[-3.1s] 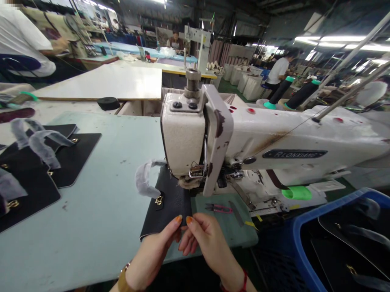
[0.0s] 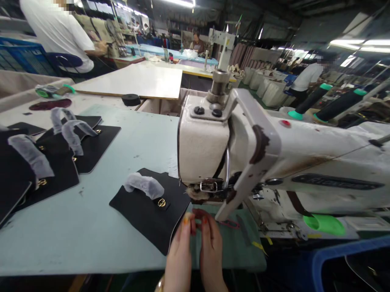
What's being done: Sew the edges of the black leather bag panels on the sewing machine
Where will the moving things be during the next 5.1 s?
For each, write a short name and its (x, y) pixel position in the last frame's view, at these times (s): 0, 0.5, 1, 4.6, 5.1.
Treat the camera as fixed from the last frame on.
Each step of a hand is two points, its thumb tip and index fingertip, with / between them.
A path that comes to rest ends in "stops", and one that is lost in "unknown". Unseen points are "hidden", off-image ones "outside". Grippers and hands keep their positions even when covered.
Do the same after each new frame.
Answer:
black leather bag panel with wrapped handle: (154, 207) (153, 201) (151, 224) (134, 194) (132, 192)
left hand: (188, 229)/(193, 219) (161, 212)/(171, 177) (172, 223)/(178, 192) (178, 216)/(176, 229) unknown
right hand: (204, 218)/(195, 215) (187, 197)/(185, 214) (192, 197)/(190, 216) (191, 194)/(184, 208) (193, 208)/(183, 220)

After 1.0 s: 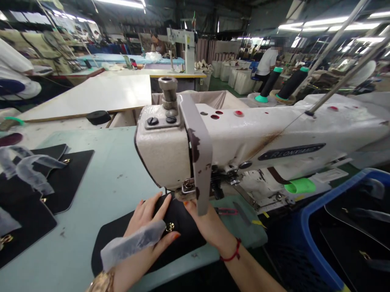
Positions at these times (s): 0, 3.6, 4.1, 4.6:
black leather bag panel with wrapped handle: (149, 239) (123, 215) (120, 215) (118, 214)
left hand: (173, 230)/(170, 199) (176, 221)/(178, 235) unknown
right hand: (184, 200)/(188, 218) (183, 197)/(181, 212) (189, 209)/(183, 223) (190, 225)/(186, 242)

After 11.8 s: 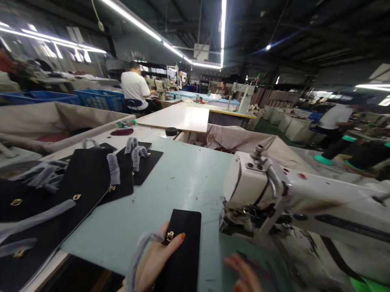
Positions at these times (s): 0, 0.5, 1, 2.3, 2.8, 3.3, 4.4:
black leather bag panel with wrapped handle: (180, 253) (217, 188) (217, 188) (217, 188) (217, 188) hidden hidden
black leather bag panel with wrapped handle: (40, 227) (30, 224) (101, 211) (184, 226) (194, 221) (217, 198) (220, 209)
left hand: (184, 238)/(184, 221) (83, 208)/(75, 199) (105, 212)/(106, 201) (179, 237)/(177, 233) (186, 236)/(185, 233) (211, 210)/(212, 211) (212, 217)/(213, 217)

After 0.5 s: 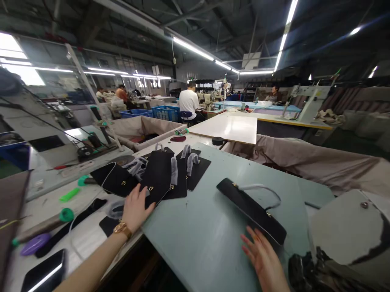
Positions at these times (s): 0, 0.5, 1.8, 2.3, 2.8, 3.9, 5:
black leather bag panel with wrapped handle: (133, 207) (175, 214) (248, 262) (259, 261) (282, 241) (276, 254) (265, 243)
left hand: (155, 202)/(151, 192) (171, 212)/(171, 201) (238, 272)/(234, 264) (247, 275)/(245, 270) (282, 255)/(280, 255) (283, 266)/(281, 264) (279, 253)/(274, 255)
right hand: (255, 240)/(253, 235) (240, 290)/(235, 269) outside outside outside (301, 290)/outside (289, 271)/(271, 281)

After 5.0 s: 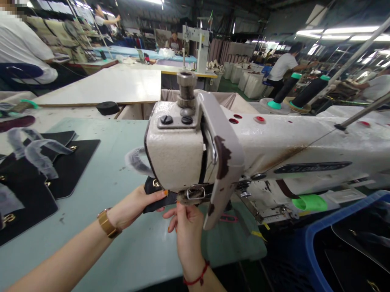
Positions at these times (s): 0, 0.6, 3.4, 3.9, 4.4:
black leather bag panel with wrapped handle: hidden hidden (31, 199) (176, 87) hidden
black leather bag panel with wrapped handle: (157, 193) (158, 184) (139, 220) stops
pink thread snips: (228, 218) (228, 218) (170, 196) (200, 209) (228, 221)
left hand: (168, 193)/(170, 195) (167, 198)/(168, 201) (109, 183)/(119, 188) (149, 105)/(150, 97) unknown
right hand: (179, 199)/(168, 217) (178, 199)/(170, 219) (174, 203)/(174, 204) (223, 226)/(224, 218) (188, 212)/(184, 226)

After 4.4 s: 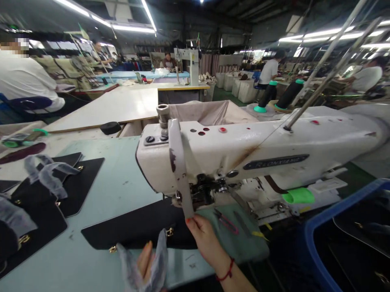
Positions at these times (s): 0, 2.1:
black leather bag panel with wrapped handle: (143, 229) (152, 227)
right hand: (186, 216)/(184, 230) (189, 227)/(190, 239)

